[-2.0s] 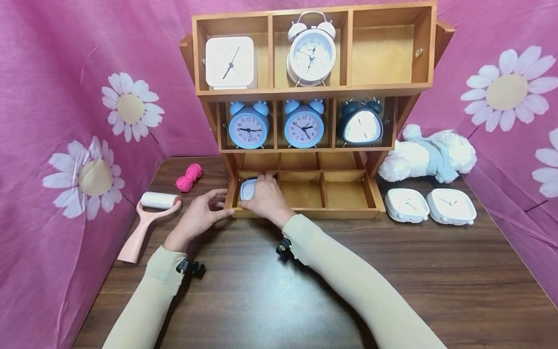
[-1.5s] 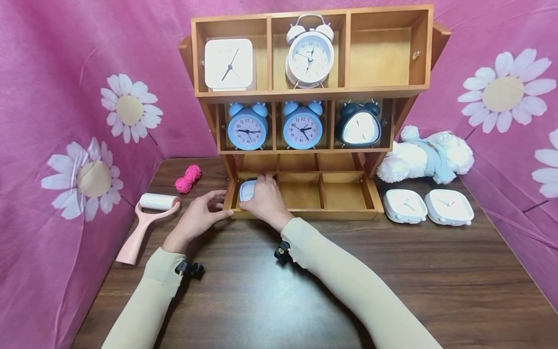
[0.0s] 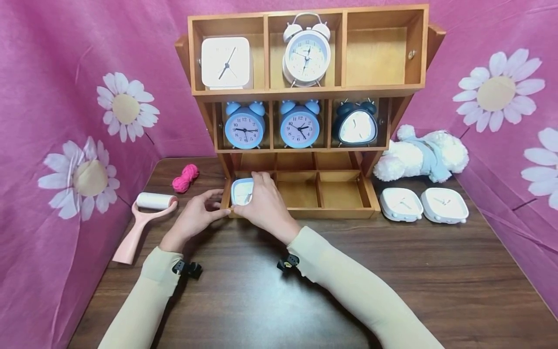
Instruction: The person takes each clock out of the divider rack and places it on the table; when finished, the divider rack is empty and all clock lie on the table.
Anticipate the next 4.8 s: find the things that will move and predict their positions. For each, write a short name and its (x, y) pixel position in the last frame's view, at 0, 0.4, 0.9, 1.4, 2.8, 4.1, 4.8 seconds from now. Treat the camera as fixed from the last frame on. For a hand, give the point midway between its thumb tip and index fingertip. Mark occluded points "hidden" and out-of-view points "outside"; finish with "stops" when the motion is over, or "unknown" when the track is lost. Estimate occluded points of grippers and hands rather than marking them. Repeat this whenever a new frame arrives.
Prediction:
small light-blue square clock: (245, 193) (242, 203) (241, 214) (243, 224) (244, 232) stops
right hand: (246, 191) (243, 200) (241, 212) (244, 223) (244, 231) (245, 224) (279, 191)

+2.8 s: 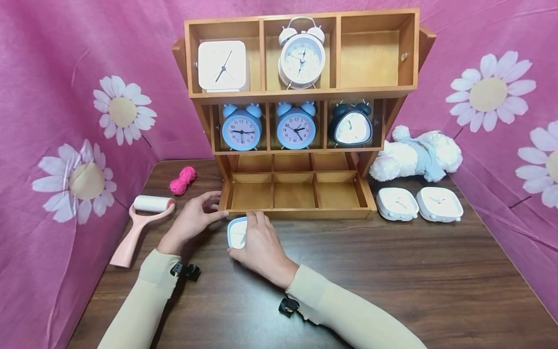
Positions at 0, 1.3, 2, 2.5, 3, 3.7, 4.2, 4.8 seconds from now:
right hand: (242, 232) (243, 225) (276, 191) (320, 160) (355, 140) (367, 133) (363, 131) (362, 131)

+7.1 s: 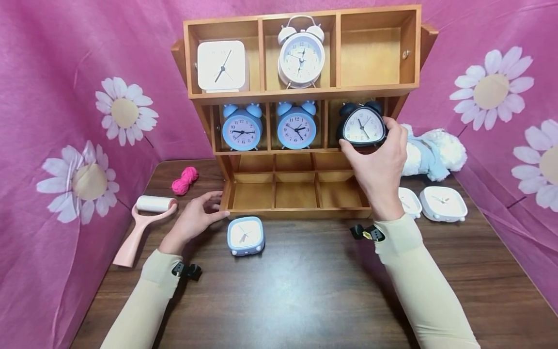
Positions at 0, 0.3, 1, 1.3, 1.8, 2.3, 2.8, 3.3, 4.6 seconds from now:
dark teal triangular alarm clock: (363, 126) (367, 126) (358, 145) (356, 150) (348, 163) (338, 178) (329, 190) (321, 201) (302, 235)
right hand: (370, 127) (372, 126) (367, 148) (365, 153) (357, 166) (346, 183) (336, 195) (328, 206) (308, 239)

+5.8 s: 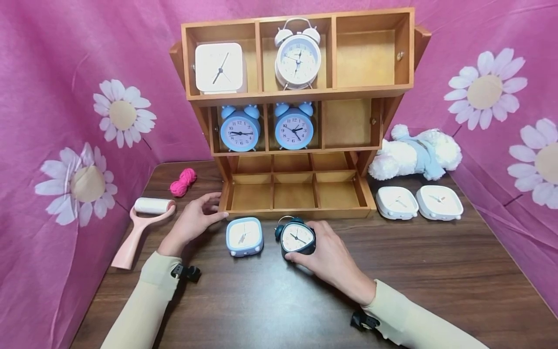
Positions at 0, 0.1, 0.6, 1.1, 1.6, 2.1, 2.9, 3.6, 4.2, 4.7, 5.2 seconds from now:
right hand: (302, 242) (302, 241) (302, 239) (300, 236) (299, 238) (298, 231) (301, 197) (305, 162) (307, 139) (306, 130) (300, 128)

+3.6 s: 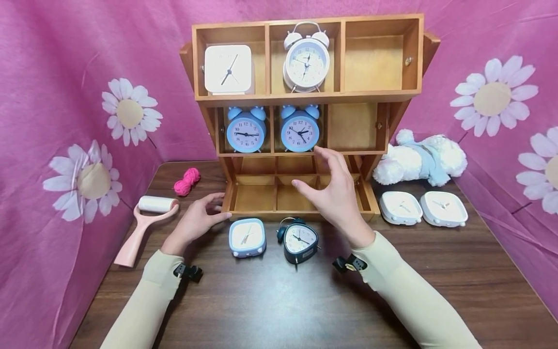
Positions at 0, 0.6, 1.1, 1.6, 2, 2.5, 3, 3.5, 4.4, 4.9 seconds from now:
right hand: (310, 164) (313, 141) (312, 133) (306, 131) (304, 128) (304, 128) (305, 128) (304, 125) (307, 127) (311, 134)

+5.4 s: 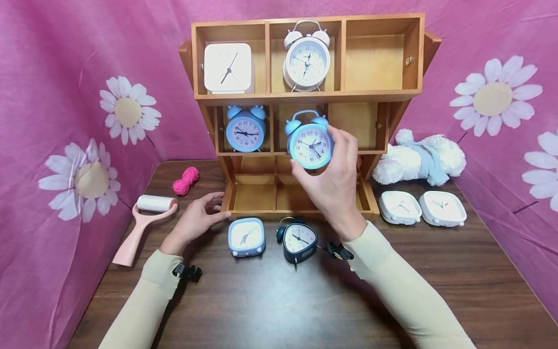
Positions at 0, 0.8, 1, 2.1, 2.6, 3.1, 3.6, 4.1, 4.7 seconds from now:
blue round twin-bell alarm clock: (310, 146) (322, 168) (324, 172) (341, 209) (348, 224) (346, 235) (346, 241) stops
right hand: (315, 143) (329, 166) (331, 171) (349, 209) (355, 225) (355, 236) (355, 242) stops

